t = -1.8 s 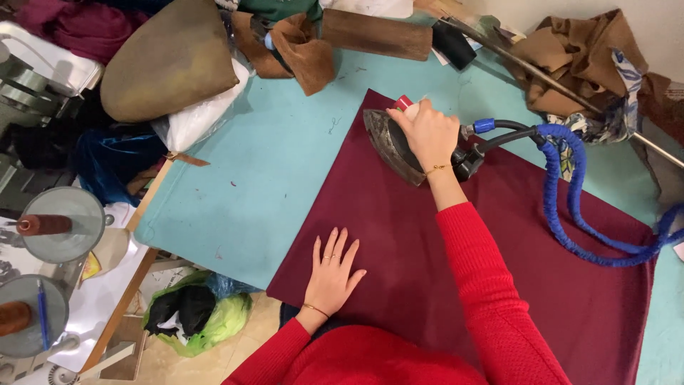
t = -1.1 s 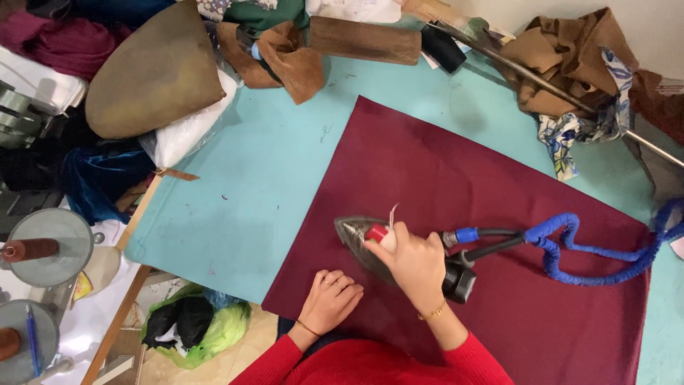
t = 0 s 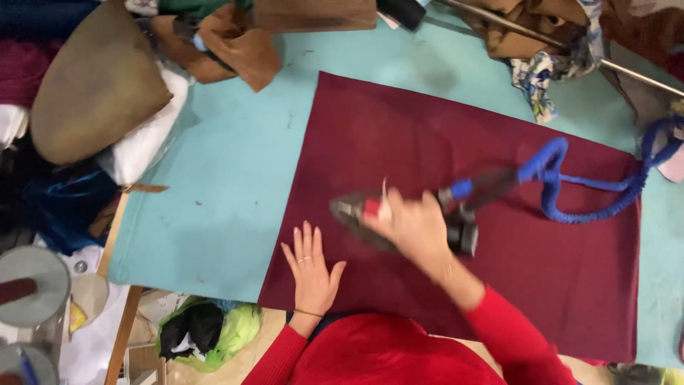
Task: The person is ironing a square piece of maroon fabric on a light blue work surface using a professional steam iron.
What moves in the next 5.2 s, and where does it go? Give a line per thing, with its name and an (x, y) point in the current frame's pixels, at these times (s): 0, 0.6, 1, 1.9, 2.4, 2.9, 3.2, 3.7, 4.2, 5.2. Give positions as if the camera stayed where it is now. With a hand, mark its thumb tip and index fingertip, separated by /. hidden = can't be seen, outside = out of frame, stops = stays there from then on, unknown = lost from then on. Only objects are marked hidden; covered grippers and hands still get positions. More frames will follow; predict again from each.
steam iron with blue hose: (401, 222) (448, 201) (440, 138) (419, 243) (503, 293) (507, 229) (506, 161) (496, 168) (494, 232) (499, 299)
left hand: (344, 261)/(318, 229) (350, 263)/(333, 230) (345, 260)/(334, 233) (310, 235)/(294, 215) (289, 214)/(283, 212) (283, 215)/(278, 211) (290, 210)/(277, 200) (385, 250)/(369, 220) (417, 285)/(400, 252) (417, 271)/(407, 247)
right hand: (373, 215)/(371, 211) (413, 186)/(443, 177) (409, 113)/(440, 98) (382, 245)/(412, 224) (471, 298)/(502, 288) (477, 219)/(507, 202) (478, 141)/(514, 139) (465, 148)/(500, 147) (454, 221)/(490, 210) (457, 296)/(491, 283)

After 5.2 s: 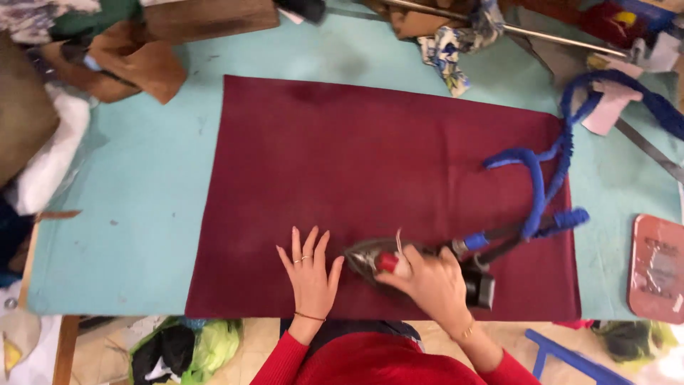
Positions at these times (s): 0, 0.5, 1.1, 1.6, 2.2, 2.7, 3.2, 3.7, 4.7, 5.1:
steam iron with blue hose: (417, 272) (459, 180) (456, 151) (488, 285) (501, 150) (484, 196) (451, 167) (433, 177) (391, 131) (384, 145)
left hand: (341, 256)/(328, 234) (369, 267)/(359, 240) (380, 271)/(365, 244) (391, 251)/(380, 230) (394, 261)/(383, 237) (390, 269)/(375, 240) (390, 268)/(375, 243) (383, 283)/(367, 257) (322, 282)/(300, 258) (304, 273)/(281, 250)
right hand: (377, 275)/(408, 257) (427, 167)/(462, 162) (425, 133)/(454, 118) (451, 292)/(477, 268) (476, 130)/(506, 128) (452, 200)/(475, 186) (412, 160)/(439, 151) (403, 161)/(414, 161) (361, 107)/(383, 98) (350, 124)/(385, 116)

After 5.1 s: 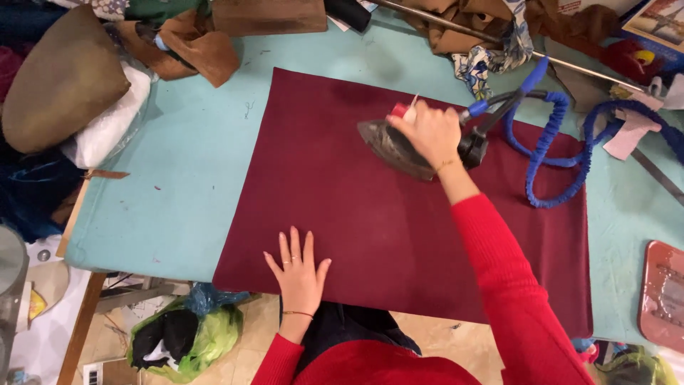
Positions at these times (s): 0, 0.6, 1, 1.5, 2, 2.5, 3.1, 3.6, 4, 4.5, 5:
steam iron with blue hose: (417, 144) (400, 187) (384, 127) (355, 202) (355, 114) (368, 216) (525, 284) (551, 213) (552, 157) (502, 189) (466, 149)
left hand: (328, 257)/(309, 232) (312, 240)/(294, 218) (310, 242)/(298, 223) (302, 250)/(304, 238) (298, 247)/(299, 237) (295, 243)/(296, 234) (296, 238)/(296, 231) (433, 266)/(433, 235) (428, 267)/(426, 237) (418, 263)/(410, 231) (402, 273)/(393, 240)
right hand: (388, 122)/(420, 118) (364, 176)/(396, 169) (350, 106)/(384, 102) (316, 202)/(345, 177) (321, 91)/(351, 91) (326, 213)/(351, 179) (495, 275)/(523, 263) (532, 188)/(563, 195) (532, 130)/(555, 140) (467, 176)/(498, 163) (438, 127)/(465, 123)

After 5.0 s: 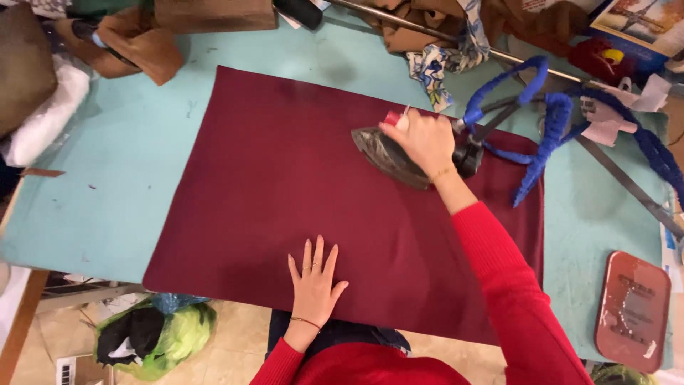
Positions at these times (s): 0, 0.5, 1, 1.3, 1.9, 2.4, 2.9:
steam iron with blue hose: (410, 153) (393, 140) (392, 138) (392, 134) (371, 216) (379, 153) (382, 158)
left hand: (346, 280)/(335, 246) (325, 275)/(315, 242) (311, 263)/(299, 232) (311, 260)/(300, 231) (312, 260)/(298, 231) (308, 258)/(296, 231) (305, 255)/(290, 230)
right hand: (380, 130)/(411, 126) (364, 112)/(397, 103) (362, 111)/(396, 100) (360, 109)/(394, 106) (337, 207)/(369, 202) (348, 128)/(382, 126) (348, 150)/(378, 131)

